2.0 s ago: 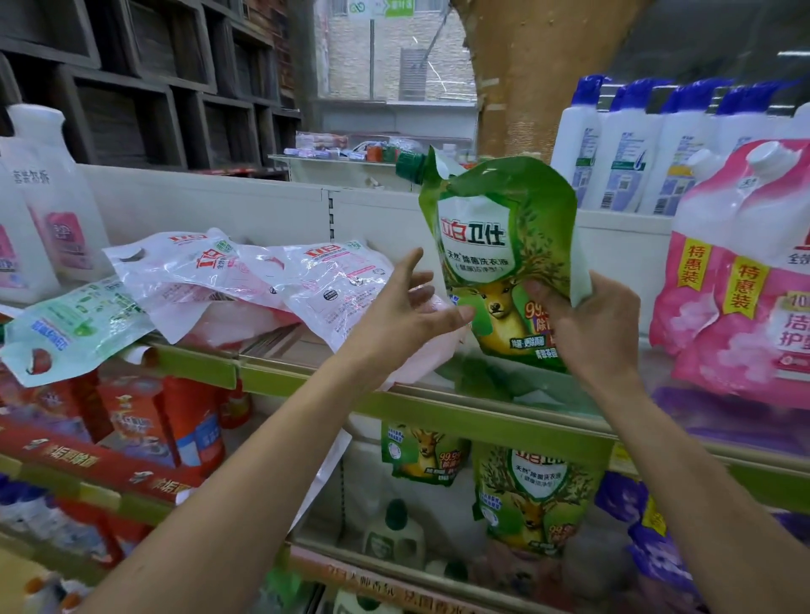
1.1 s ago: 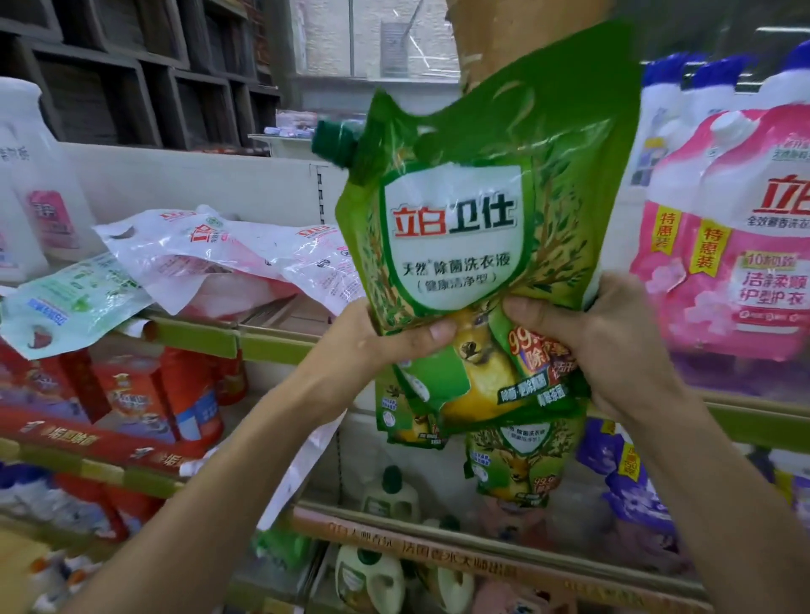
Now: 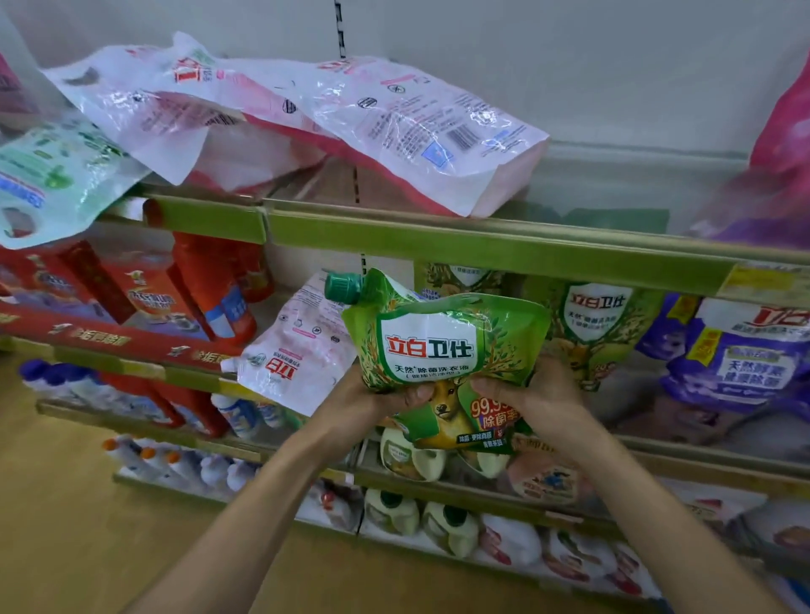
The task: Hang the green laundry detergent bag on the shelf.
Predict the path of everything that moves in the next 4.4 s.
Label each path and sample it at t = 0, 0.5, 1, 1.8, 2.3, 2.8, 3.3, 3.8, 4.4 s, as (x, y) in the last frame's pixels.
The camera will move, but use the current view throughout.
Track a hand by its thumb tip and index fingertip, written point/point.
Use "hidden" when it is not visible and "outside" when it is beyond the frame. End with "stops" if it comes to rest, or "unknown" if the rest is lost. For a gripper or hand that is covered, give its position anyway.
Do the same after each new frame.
green detergent pouch with deer: (445, 361) (432, 356) (442, 328) (441, 318) (437, 319) (444, 315) (446, 312) (457, 293) (456, 293)
left hand: (429, 391)/(432, 356) (415, 378)/(411, 348) (427, 340)/(425, 320) (395, 283)/(406, 285) (398, 275)/(407, 277) (385, 332)/(397, 314) (419, 375)/(411, 334) (429, 357)/(421, 324) (431, 355)/(415, 321)
right hand: (471, 384)/(482, 361) (449, 370)/(457, 345) (462, 333)/(471, 313) (503, 299)/(500, 316) (506, 304)/(510, 310) (504, 334)/(496, 327) (448, 387)/(472, 359) (462, 364)/(482, 342) (457, 352)/(483, 337)

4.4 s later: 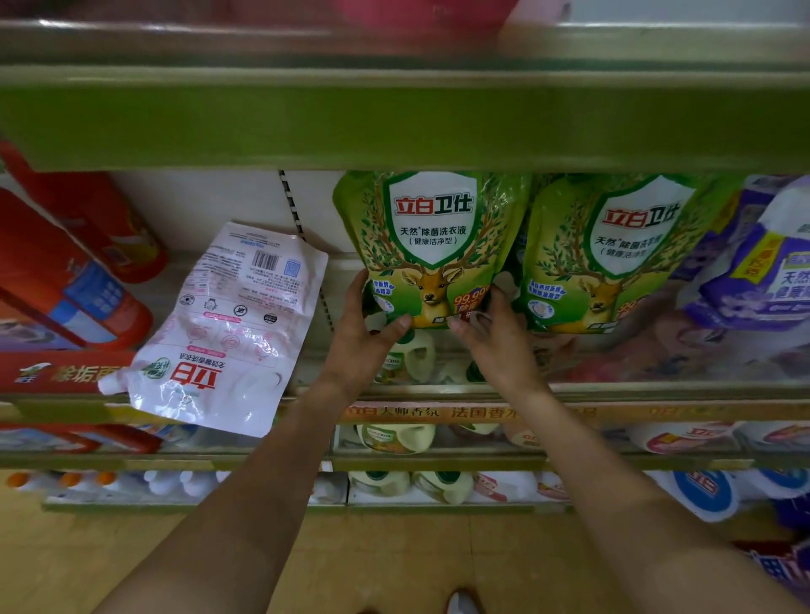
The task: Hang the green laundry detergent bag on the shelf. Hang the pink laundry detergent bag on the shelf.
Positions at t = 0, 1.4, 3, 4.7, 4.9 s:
green detergent pouch with deer: (433, 230) (410, 229) stops
pink detergent pouch: (228, 327) (247, 330) (311, 374) (316, 388) (334, 404)
left hand: (407, 321)/(378, 277) (215, 327)/(181, 288) (256, 394)/(271, 330) (238, 376)/(261, 351) (258, 386)/(297, 349)
right hand: (443, 312)/(471, 285) (313, 365)/(305, 324) (358, 361)/(352, 331) (362, 383)/(346, 338) (353, 397)/(346, 348)

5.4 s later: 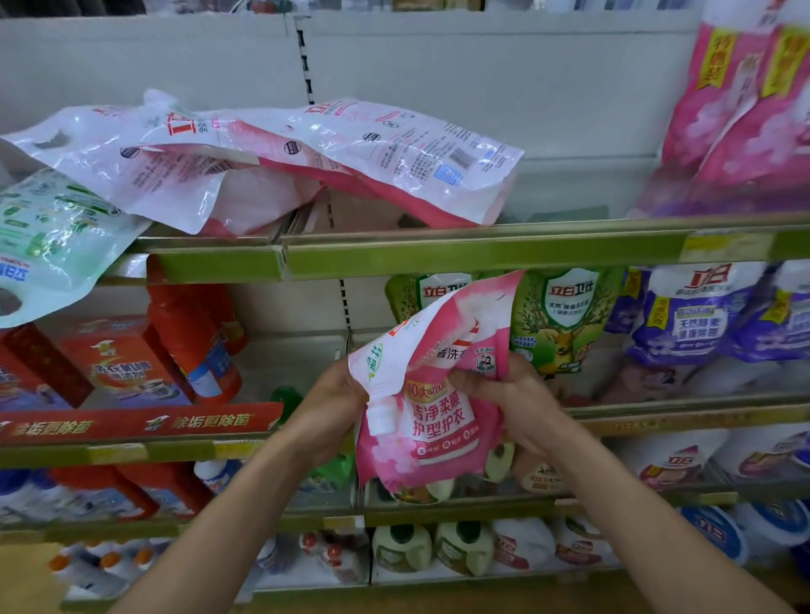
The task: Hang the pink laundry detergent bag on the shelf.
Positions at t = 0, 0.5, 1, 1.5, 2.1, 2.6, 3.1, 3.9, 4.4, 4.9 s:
pink detergent pouch: (434, 386) (482, 330) (540, 279) (612, 195) (743, 27) (692, 51) (674, 53) (665, 43) (663, 37) (658, 44)
left hand: (391, 380)/(405, 371) (447, 318)/(450, 315) (511, 246)/(498, 252) (566, 173)/(551, 198) (673, 14)/(642, 30) (638, 35)/(619, 52) (645, 9)/(614, 24) outside/(576, 18) outside outside/(566, 53)
right hand: (446, 380)/(443, 360) (499, 330)/(491, 307) (563, 281)/(550, 258) (647, 205)/(624, 183) (765, 58)/(770, 33) (704, 83)/(713, 62) (679, 81)/(677, 69) outside/(706, 19) outside/(721, 18) outside/(730, 9)

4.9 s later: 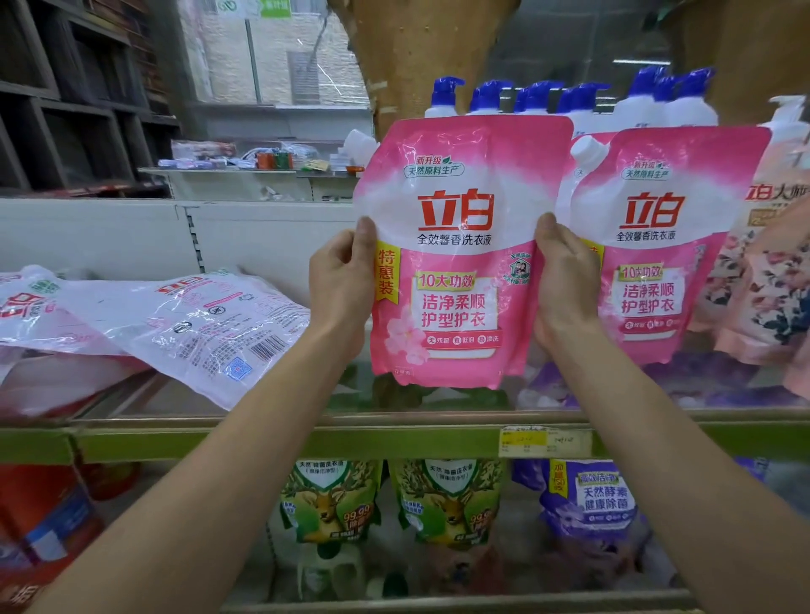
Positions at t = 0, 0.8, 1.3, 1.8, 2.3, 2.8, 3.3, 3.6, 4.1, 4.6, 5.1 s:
pink detergent pouch: (456, 253) (460, 254) (461, 255) (460, 256) (454, 250) (455, 237) (460, 233) (461, 233) (462, 232) (463, 233) (448, 232)
left hand: (363, 218)/(382, 254) (367, 203)/(389, 220) (370, 169)/(392, 178) (431, 319)/(405, 297) (427, 372)/(401, 306) (440, 334)/(413, 280) (448, 324)/(419, 273) (446, 326)/(419, 275) (438, 306)/(415, 271) (438, 301)/(399, 263) (386, 311)/(371, 255)
right hand: (540, 218)/(511, 230) (544, 170)/(521, 204) (545, 155)/(517, 169) (490, 304)/(502, 285) (473, 366)/(507, 304) (472, 334)/(510, 285) (485, 323)/(518, 287) (480, 324)/(514, 292) (496, 319)/(515, 293) (464, 315)/(462, 306) (386, 325)/(372, 305)

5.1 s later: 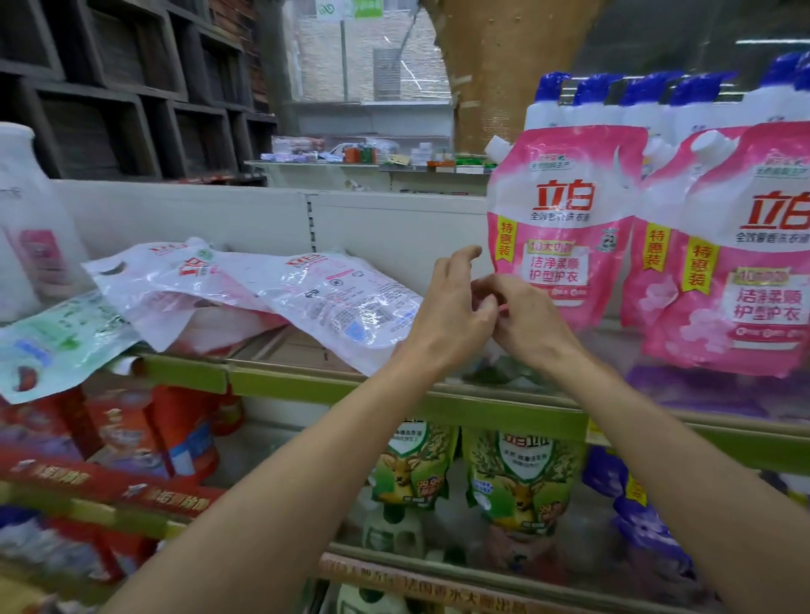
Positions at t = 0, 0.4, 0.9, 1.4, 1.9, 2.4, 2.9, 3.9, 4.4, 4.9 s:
pink detergent pouch: (339, 304) (339, 304) (325, 298) (366, 291) (400, 258) (463, 244) (508, 253) (517, 243) (513, 245) (525, 246)
left hand: (486, 295)/(476, 243) (341, 276)/(336, 238) (276, 299)/(267, 279) (307, 263)/(275, 240) (394, 263)/(394, 259) (452, 260)/(425, 244) (439, 213)/(457, 220) (446, 168)/(465, 179) (436, 248)/(455, 263) (448, 264)/(471, 273)
right hand: (482, 309)/(469, 290) (347, 310)/(374, 309) (311, 347)/(353, 272) (384, 291)/(387, 293) (428, 285)/(430, 263) (479, 271)/(490, 244) (532, 252)/(518, 247) (570, 233)/(570, 248) (593, 257)/(578, 260) (605, 265)/(593, 260)

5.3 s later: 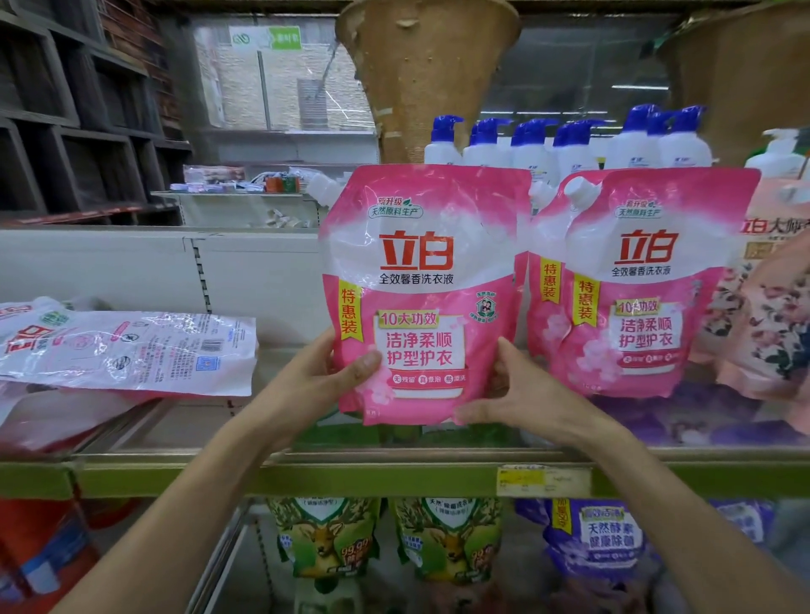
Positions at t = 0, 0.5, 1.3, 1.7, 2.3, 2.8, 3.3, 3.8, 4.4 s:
pink detergent pouch: (421, 294) (459, 285) (465, 283) (469, 280) (472, 277) (480, 277) (488, 285) stops
pink detergent pouch: (127, 351) (127, 351) (127, 351) (127, 351) (127, 351) (127, 351) (127, 351) (127, 351) (150, 327)
left hand: (377, 355)/(382, 338) (431, 336)/(430, 318) (442, 389)/(425, 328) (443, 384)/(428, 325) (453, 360)/(427, 315) (430, 323)/(416, 305) (301, 333)/(304, 314) (119, 318)/(135, 297) (61, 348)/(86, 353)
right hand: (449, 416)/(461, 358) (486, 395)/(515, 328) (493, 378)/(541, 314) (497, 383)/(538, 330) (485, 391)/(494, 377) (464, 399)/(466, 396) (317, 396)/(309, 375) (139, 420)/(161, 325) (151, 365)/(142, 323)

